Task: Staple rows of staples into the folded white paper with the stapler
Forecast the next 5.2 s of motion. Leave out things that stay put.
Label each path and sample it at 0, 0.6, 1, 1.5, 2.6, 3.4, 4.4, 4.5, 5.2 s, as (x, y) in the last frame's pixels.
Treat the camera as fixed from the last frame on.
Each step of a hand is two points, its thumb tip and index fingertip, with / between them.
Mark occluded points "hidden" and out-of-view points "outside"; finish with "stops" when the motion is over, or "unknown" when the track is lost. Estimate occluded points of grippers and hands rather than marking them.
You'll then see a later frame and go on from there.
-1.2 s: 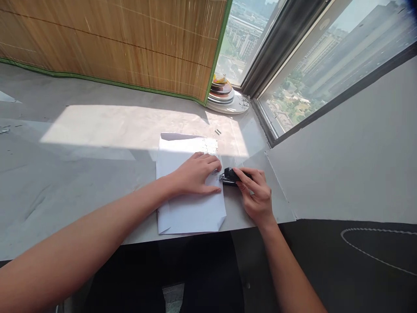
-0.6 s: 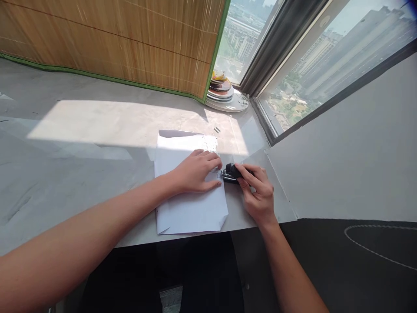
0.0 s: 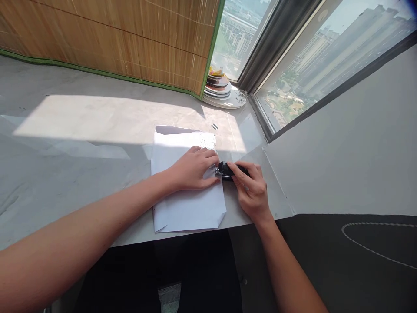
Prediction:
black stapler with orange button: (227, 171) (227, 172) (226, 172) (226, 172) (242, 163) (214, 162) (215, 168) stops
folded white paper: (188, 186) (188, 186) (188, 186) (188, 186) (188, 186) (214, 183) (213, 177) stops
left hand: (219, 178)/(219, 170) (219, 178)/(219, 169) (219, 179)/(219, 169) (219, 178)/(219, 169) (195, 138)/(204, 136) (68, 156)/(61, 141) (69, 183)/(62, 159) (67, 182)/(63, 160) (60, 172)/(64, 155)
right hand: (237, 175)/(228, 162) (237, 175)/(226, 162) (237, 176)/(224, 162) (235, 177)/(219, 165) (247, 171)/(250, 167) (217, 175)/(221, 173) (257, 183)/(249, 184) (256, 183)/(250, 184) (201, 142)/(204, 128)

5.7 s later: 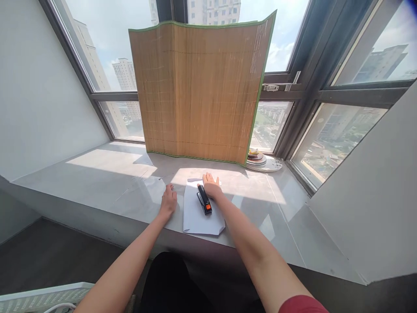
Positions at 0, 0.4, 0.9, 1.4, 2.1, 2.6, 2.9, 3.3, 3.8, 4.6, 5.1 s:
black stapler with orange button: (205, 200) (192, 198) (192, 198) (192, 198) (192, 198) (203, 203) (220, 203) (222, 203) (222, 202) (227, 210) (227, 208)
folded white paper: (203, 208) (192, 206) (192, 206) (192, 206) (192, 204) (202, 209) (221, 209) stops
left hand: (173, 192)/(174, 186) (174, 191)/(175, 186) (181, 194)/(180, 187) (183, 193)/(181, 185) (185, 194)/(184, 186) (197, 201)/(196, 193) (213, 202)/(210, 194) (211, 211)/(212, 201) (212, 210)/(212, 199) (215, 214)/(211, 198) (214, 214)/(209, 196)
right hand: (199, 184)/(203, 175) (206, 176)/(206, 175) (283, 216)/(283, 223) (286, 217)/(283, 224) (286, 217)/(284, 224) (286, 217)/(283, 222) (286, 217)/(284, 224) (286, 217)/(283, 223) (219, 206)/(228, 198) (244, 204)/(245, 211) (242, 204)/(242, 209)

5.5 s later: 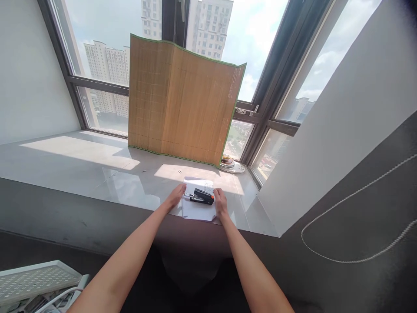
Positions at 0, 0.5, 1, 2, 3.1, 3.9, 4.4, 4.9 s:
black stapler with orange button: (203, 197) (185, 190) (181, 191) (200, 195) stops
small strip of staples: (180, 171) (180, 171) (180, 171) (180, 171) (180, 171) (178, 173) (179, 178) (181, 183)
small strip of staples: hidden hidden (164, 194) hidden (230, 181) stops
left hand: (186, 186)/(187, 185) (159, 184)/(173, 181) (157, 186)/(169, 179) (171, 184)/(182, 183) (172, 191)/(168, 187) (180, 175)/(182, 176) (174, 186)/(177, 187) (179, 187)/(185, 184)
right hand: (213, 191)/(211, 193) (189, 193)/(185, 189) (186, 193)/(181, 189) (183, 197)/(177, 193) (234, 183)/(232, 183) (226, 196)/(225, 198) stops

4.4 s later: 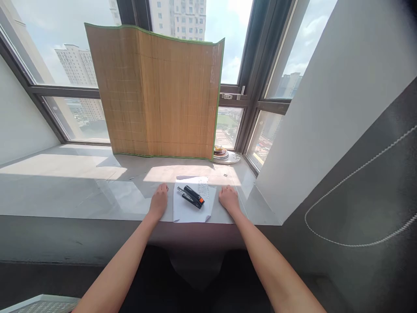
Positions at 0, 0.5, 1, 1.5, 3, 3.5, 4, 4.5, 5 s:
black stapler with orange button: (193, 197) (193, 197) (193, 197) (193, 197) (196, 196) (196, 198) (197, 198) (196, 197) (197, 205)
small strip of staples: (171, 179) (173, 185) (173, 189) (175, 188) hidden hidden hidden hidden hidden
left hand: (165, 190)/(169, 191) (170, 190)/(176, 186) (171, 190)/(174, 189) (173, 190)/(178, 190) (172, 189)/(175, 189) (186, 198)/(186, 199) (186, 199)/(186, 200) (178, 199)/(179, 201) (189, 207)/(190, 198)
right hand: (223, 191)/(222, 193) (223, 191)/(222, 193) (223, 191)/(222, 193) (223, 192)/(222, 194) (198, 201)/(195, 193) (199, 202)/(195, 193) (199, 202)/(195, 193) (199, 202)/(196, 193) (196, 208)/(195, 202)

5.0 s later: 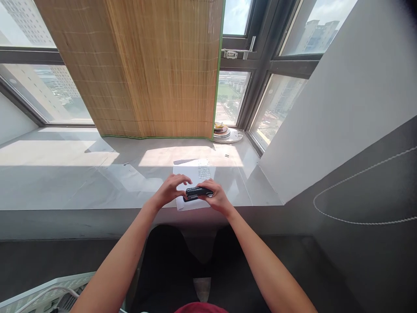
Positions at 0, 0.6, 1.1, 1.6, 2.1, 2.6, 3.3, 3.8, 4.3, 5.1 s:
black stapler with orange button: (197, 193) (226, 183) (220, 178) (218, 178) (216, 178) (216, 178) (227, 172) (190, 174) (226, 173) (229, 179)
folded white paper: (193, 183) (194, 184) (194, 184) (194, 184) (194, 184) (194, 184) (194, 184) (194, 185) (229, 186) (230, 186)
left hand: (189, 194)/(190, 185) (205, 197)/(207, 189) (209, 202)/(213, 187) (211, 202)/(215, 188) (211, 202)/(215, 188) (211, 202)/(214, 187) (202, 187)/(204, 177) (154, 175)/(150, 170) stops
right hand: (197, 196)/(195, 189) (226, 184)/(224, 176) (221, 180)/(215, 170) (219, 178)/(212, 171) (217, 179)/(210, 171) (217, 179)/(209, 174) (229, 174)/(230, 165) (193, 178)/(193, 175) (225, 177)/(226, 175) (230, 165)/(228, 163)

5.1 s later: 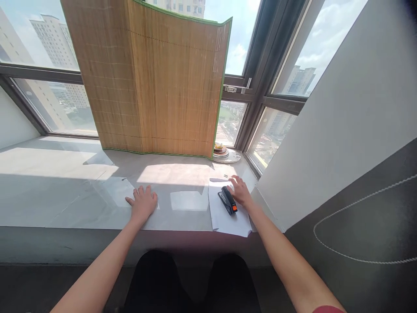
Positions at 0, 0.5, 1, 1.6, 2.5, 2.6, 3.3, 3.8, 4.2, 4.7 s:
black stapler with orange button: (228, 200) (201, 195) (161, 196) (182, 198) (179, 197) (172, 196) (161, 201) (160, 201) (151, 203) (145, 210)
folded white paper: (229, 208) (202, 203) (160, 205) (183, 205) (181, 207) (175, 206) (159, 211) (157, 214) stops
left hand: (153, 192)/(149, 187) (150, 194)/(148, 188) (129, 197)/(132, 191) (135, 195)/(142, 190) (173, 209)/(173, 195) (167, 209)/(168, 195) (151, 214)/(152, 195) (151, 212)/(148, 191) (111, 199)/(128, 188) (113, 201)/(125, 191)
right hand: (229, 186)/(228, 184) (196, 181)/(197, 174) (158, 180)/(160, 172) (189, 192)/(183, 189) (178, 204)/(180, 201) (172, 204)/(175, 202) (173, 200)/(171, 202) (168, 197)/(169, 196) (159, 206)/(149, 204) (154, 214)/(140, 214)

